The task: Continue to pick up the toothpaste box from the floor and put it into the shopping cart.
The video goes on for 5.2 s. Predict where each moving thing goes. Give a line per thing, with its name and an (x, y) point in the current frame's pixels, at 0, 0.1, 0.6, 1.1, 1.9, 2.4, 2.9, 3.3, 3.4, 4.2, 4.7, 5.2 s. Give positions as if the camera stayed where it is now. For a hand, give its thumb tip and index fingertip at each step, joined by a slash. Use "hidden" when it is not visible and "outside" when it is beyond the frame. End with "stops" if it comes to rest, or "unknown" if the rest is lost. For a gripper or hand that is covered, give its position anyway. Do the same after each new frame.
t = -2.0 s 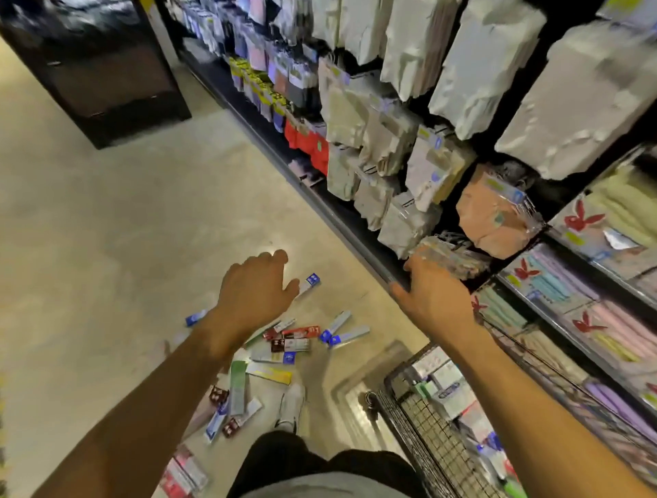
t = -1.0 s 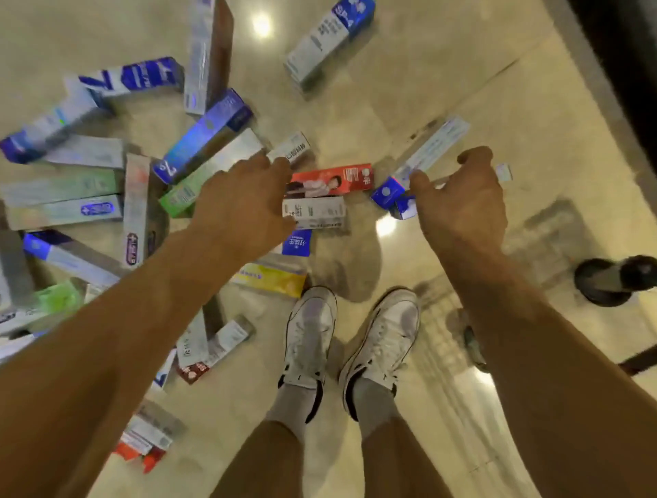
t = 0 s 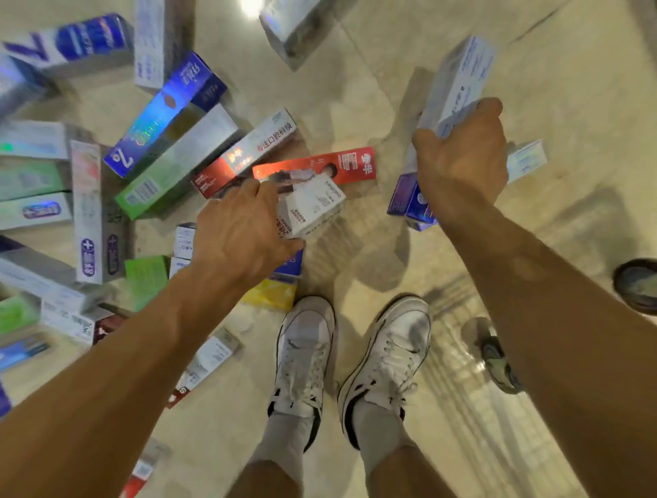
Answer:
white and dark red toothpaste box: (303, 208) (295, 186) hidden hidden hidden hidden hidden hidden hidden hidden hidden hidden
silver toothpaste box with blue end: (445, 115) (456, 101) hidden hidden hidden hidden outside outside outside outside stops
left hand: (306, 237)/(272, 197) (302, 218)/(254, 171) unknown
right hand: (429, 130)/(465, 118) (440, 125)/(479, 107) unknown

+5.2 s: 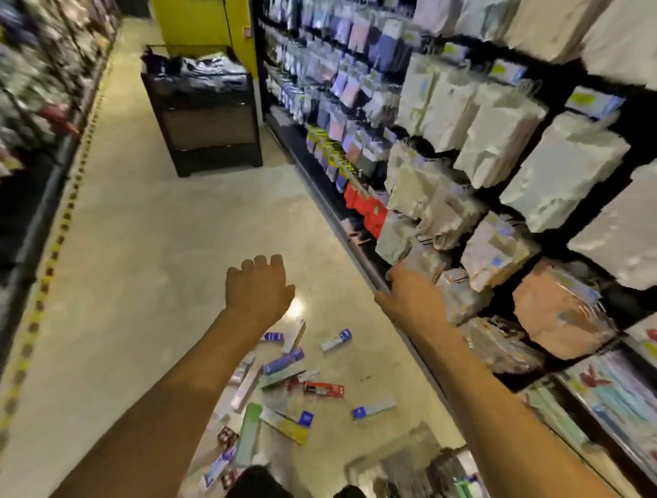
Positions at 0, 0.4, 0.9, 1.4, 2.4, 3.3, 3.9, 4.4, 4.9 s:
green and silver toothpaste box: (248, 433) (248, 433) (248, 433) (248, 433) (248, 393) (355, 229) (638, 447) outside outside
white toothpaste box with orange circle and blue end: (292, 413) (292, 413) (292, 413) (292, 413) (295, 378) (415, 239) outside outside outside
left hand: (294, 283)/(275, 263) (232, 335)/(218, 323) (248, 405)/(238, 398) (253, 439)/(240, 430) (256, 403)/(240, 391) (369, 238)/(345, 216) outside/(608, 430) outside outside
right hand: (375, 289)/(391, 279) (296, 334)/(306, 324) (280, 397)/(286, 383) (287, 416)/(290, 405) (293, 390)/(301, 377) (408, 247)/(433, 251) outside outside outside

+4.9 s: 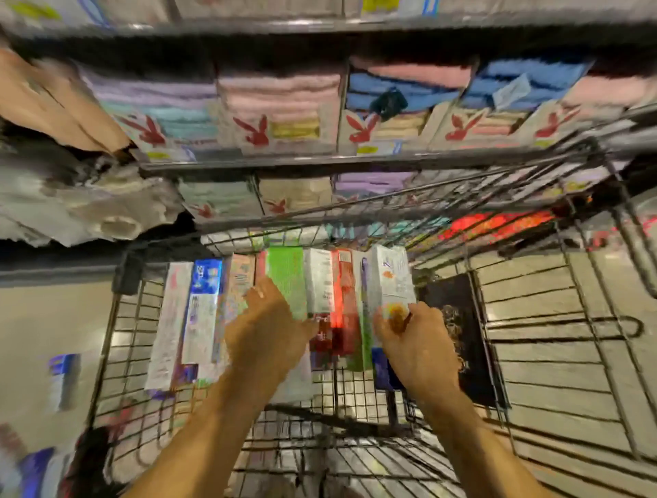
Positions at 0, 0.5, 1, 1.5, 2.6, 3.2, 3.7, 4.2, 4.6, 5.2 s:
green and silver toothpaste box: (289, 301) (296, 295) (291, 324) stops
white toothpaste box with orange circle and blue end: (391, 293) (384, 285) (407, 335) stops
left hand: (316, 319)/(263, 286) (326, 310)/(279, 283) (311, 243)/(269, 205) unknown
right hand: (374, 307)/(397, 323) (379, 298)/(395, 304) (433, 242)/(460, 231) unknown

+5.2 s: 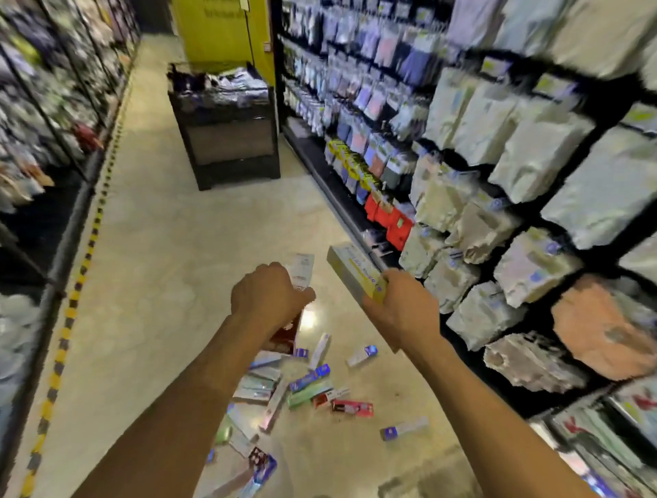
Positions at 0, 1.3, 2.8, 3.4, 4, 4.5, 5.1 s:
white and dark red toothpaste box: (298, 285) outside outside stops
white and yellow toothpaste box: (361, 279) outside outside stops
left hand: (312, 291)/(282, 281) outside outside outside (460, 323)/(439, 299) (405, 317)/(400, 303) (369, 394)/(370, 380)
right hand: (359, 294)/(384, 292) outside outside outside (567, 336)/(583, 329) (459, 330)/(475, 329) (402, 405)/(418, 409)

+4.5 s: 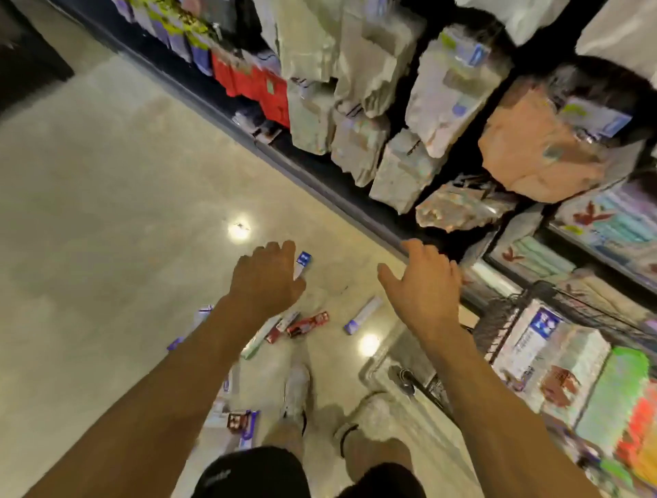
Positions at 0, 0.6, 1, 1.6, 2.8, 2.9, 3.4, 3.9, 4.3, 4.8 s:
red toothpaste box with portrait: (308, 324) (308, 324) (308, 324) (320, 302) outside outside hidden outside (598, 351) (564, 349)
silver toothpaste box with blue end: (362, 315) (362, 315) (362, 315) (360, 302) outside hidden hidden outside outside outside
left hand: (304, 276)/(290, 252) (315, 317)/(310, 302) (310, 328)/(308, 317) (321, 311)/(312, 302) outside outside unknown
right hand: (383, 263)/(404, 246) (350, 310)/(367, 305) (349, 316)/(370, 317) (354, 309)/(362, 310) outside unknown

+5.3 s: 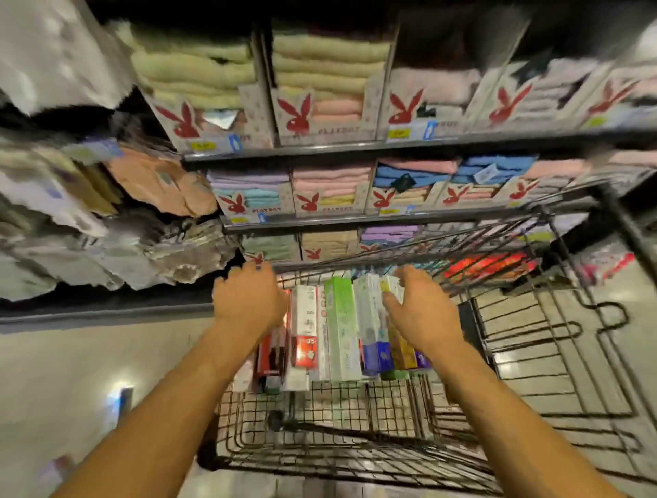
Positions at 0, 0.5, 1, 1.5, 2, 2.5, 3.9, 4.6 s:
left hand: (282, 289)/(263, 277) outside unknown
right hand: (383, 291)/(398, 276) (198, 99)/(250, 48) unknown

